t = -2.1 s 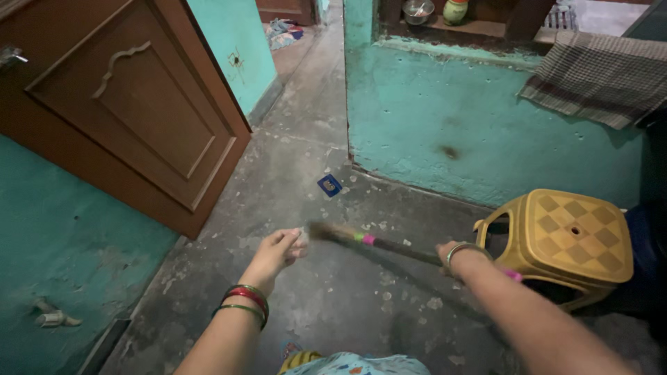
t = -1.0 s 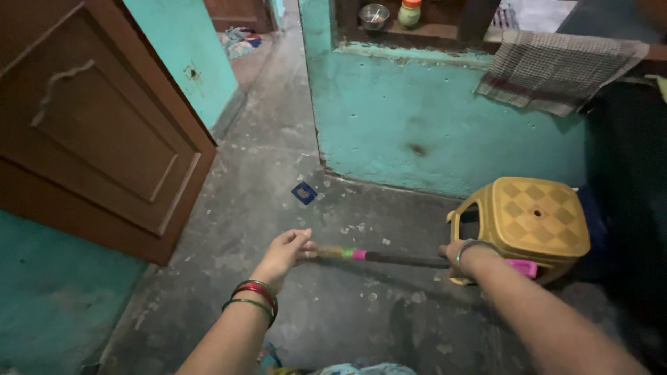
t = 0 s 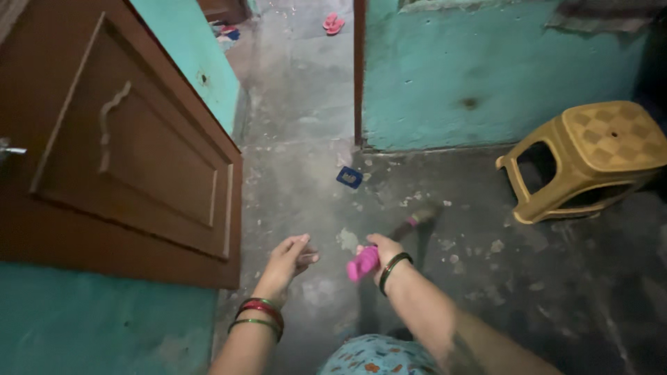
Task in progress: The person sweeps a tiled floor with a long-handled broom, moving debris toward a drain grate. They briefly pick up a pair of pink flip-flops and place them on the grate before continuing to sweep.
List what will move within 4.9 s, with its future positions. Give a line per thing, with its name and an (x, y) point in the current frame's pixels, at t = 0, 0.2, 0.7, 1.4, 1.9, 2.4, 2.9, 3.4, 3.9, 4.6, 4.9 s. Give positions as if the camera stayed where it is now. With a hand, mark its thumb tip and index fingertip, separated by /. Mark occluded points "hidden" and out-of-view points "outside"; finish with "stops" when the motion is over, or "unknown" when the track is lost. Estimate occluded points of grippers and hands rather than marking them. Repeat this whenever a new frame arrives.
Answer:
grass broom with pink handle end: (399, 231) (371, 259) (355, 230) (351, 229) (372, 225) (411, 208) (400, 188) (503, 154) (397, 177) (385, 162) (385, 168)
small blue rectangular lid: (349, 177) (349, 177) (347, 181) (313, 141) stops
left hand: (304, 238)/(310, 240) (277, 253)/(283, 255) (270, 254)/(277, 256) (278, 250)/(285, 252) (297, 230)/(304, 235) (318, 211)/(324, 218) (374, 174)/(374, 186) (407, 161)/(405, 170) (380, 177)/(379, 186) (358, 197)/(357, 206) (354, 204)/(354, 214)
right hand: (370, 236)/(369, 242) (335, 258)/(336, 259) (339, 263)/(342, 261) (349, 267)/(361, 250) (365, 251)/(367, 252) (391, 229)/(392, 231) (405, 211)/(406, 216) (485, 170)/(486, 170) (401, 199)/(403, 197) (392, 188)/(394, 185) (391, 187)/(392, 190)

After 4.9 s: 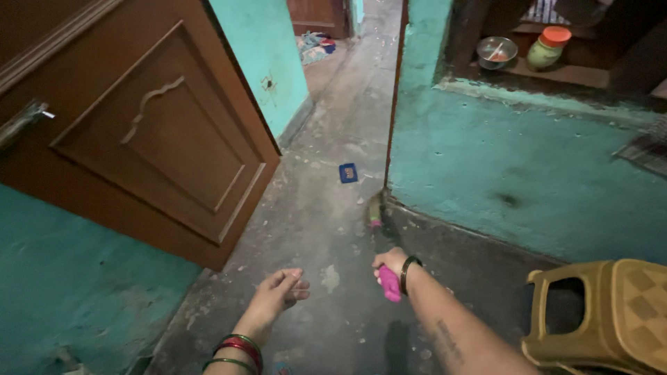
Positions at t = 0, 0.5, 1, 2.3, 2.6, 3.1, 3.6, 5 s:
grass broom with pink handle end: (379, 240) (378, 257) (346, 262) (319, 269) (338, 288) (361, 239) (379, 253) (427, 261)
left hand: (298, 270)/(302, 277) (284, 266)/(291, 271) (242, 265)/(251, 269) (243, 257)/(253, 261) (259, 277)/(266, 279) (269, 271)/(275, 274) (282, 252)/(288, 255) (344, 217)/(347, 223)
right hand: (376, 261)/(376, 264) (373, 283)/(376, 280) (339, 290)/(344, 286) (367, 288)/(372, 275) (383, 292)/(377, 285) (398, 263)/(392, 247) (431, 257)/(423, 250) (485, 243)/(478, 240)

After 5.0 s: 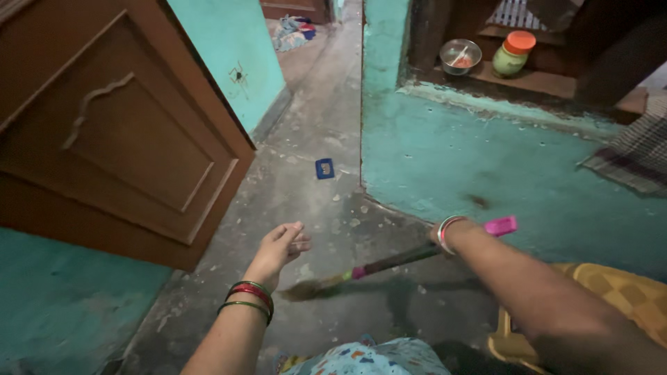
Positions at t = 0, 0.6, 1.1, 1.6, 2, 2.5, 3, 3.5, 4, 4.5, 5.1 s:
grass broom with pink handle end: (388, 264) (380, 240) (410, 212) (377, 244) (368, 216) (358, 228) (318, 243) (300, 217) (237, 277) (249, 248) (279, 203)
left hand: (297, 226)/(303, 229) (300, 225)/(305, 230) (304, 223)/(308, 228) (297, 223)/(302, 228) (274, 234)/(279, 240) (251, 246)/(258, 249) (243, 239)/(252, 243) (177, 237)/(189, 238) (138, 220)/(151, 224) (138, 235)/(150, 239) (166, 204)/(174, 208)
right hand: (444, 247)/(438, 243) (449, 242)/(439, 235) (457, 219)/(451, 217) (430, 248)/(425, 237) (413, 239)/(416, 225) (397, 231)/(398, 226) (366, 237)/(362, 233) (349, 231)/(347, 215) (284, 261)/(284, 253) (289, 248)/(297, 245) (308, 222)/(322, 216)

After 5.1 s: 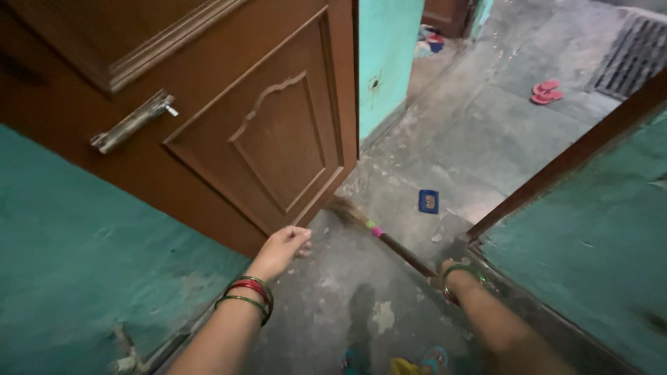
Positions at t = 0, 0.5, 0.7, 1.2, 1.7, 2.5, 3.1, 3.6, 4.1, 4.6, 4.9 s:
grass broom with pink handle end: (396, 247) (400, 261) (391, 280) (377, 284) (338, 294) (370, 277) (398, 247) (403, 274) (405, 265) (434, 261) (434, 276)
brown panelled door with metal handle: (224, 99) (224, 99) (224, 99) (240, 122) (239, 135) (229, 130) (224, 105) stops
left hand: (307, 233)/(309, 236) (329, 228)/(332, 232) (328, 227)/(331, 231) (224, 202)/(205, 191) (199, 177)/(160, 157) (204, 190)/(162, 167) (297, 208)/(282, 188) (324, 202)/(324, 199) (322, 214)/(327, 214) (338, 227)/(343, 227) (362, 220)/(366, 221)
right hand: (429, 282)/(442, 277) (457, 298)/(460, 283) (456, 309)/(457, 298) (443, 292)/(433, 279) (403, 292)/(392, 277) (423, 303)/(427, 295) (429, 289)/(442, 279) (455, 312)/(460, 301) (460, 310)/(464, 288) (482, 303)/(480, 292) (492, 313)/(492, 296)

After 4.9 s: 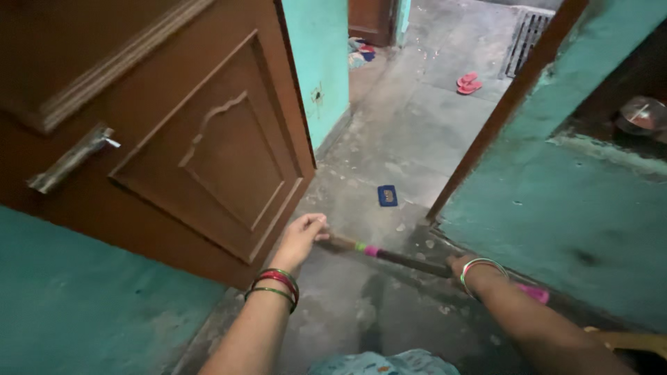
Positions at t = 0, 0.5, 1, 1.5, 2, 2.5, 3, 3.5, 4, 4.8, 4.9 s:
grass broom with pink handle end: (399, 259) (427, 238) (434, 241) (391, 237) (371, 212) (390, 168) (365, 145) (370, 139) (387, 157) (367, 193) (375, 196)
left hand: (321, 219)/(326, 219) (343, 223)/(345, 223) (346, 226)/(348, 226) (308, 193)/(312, 194) (282, 168)/(289, 172) (291, 155)/(297, 159) (293, 149)/(299, 153) (292, 148)/(298, 154) (297, 149)/(303, 156) (302, 156)/(308, 162) (305, 156)/(311, 162)
right hand: (455, 281)/(452, 267) (474, 271)/(474, 259) (479, 266)/(481, 258) (445, 236)/(437, 229) (420, 222)/(419, 222) (433, 184)/(428, 175) (397, 157)/(393, 148) (400, 146)/(400, 143) (412, 184)/(416, 168) (391, 215)/(399, 209) (394, 220)/(403, 214)

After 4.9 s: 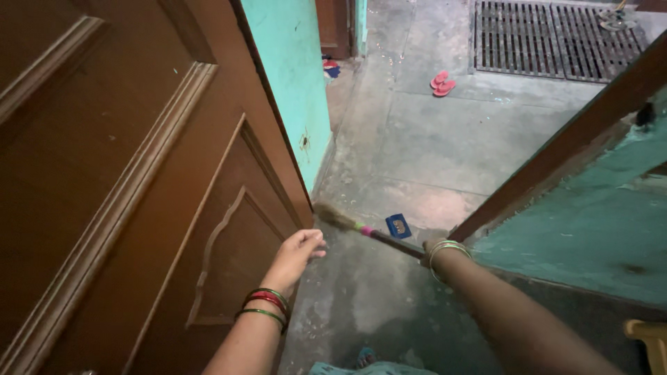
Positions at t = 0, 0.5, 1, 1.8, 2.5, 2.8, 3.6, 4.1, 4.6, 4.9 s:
grass broom with pink handle end: (391, 241) (399, 259) (415, 256) (442, 277) (466, 295) (507, 306) (529, 305) (447, 287) (384, 318) (367, 365)
left hand: (317, 236)/(323, 237) (324, 228)/(330, 229) (336, 239)/(340, 239) (364, 248)/(367, 247) (385, 256)/(386, 255) (396, 269)/(396, 270) (421, 283)/(418, 283) (374, 294)/(374, 292) (285, 341)/(295, 335) (262, 364)/(274, 354)
right hand: (421, 264)/(426, 253) (446, 270)/(441, 261) (462, 274)/(459, 273) (505, 297)/(491, 285) (539, 314)/(530, 305) (585, 326)/(576, 313) (606, 327)/(600, 322) (455, 320)/(463, 343) (360, 324)/(360, 322) (332, 339)/(333, 337)

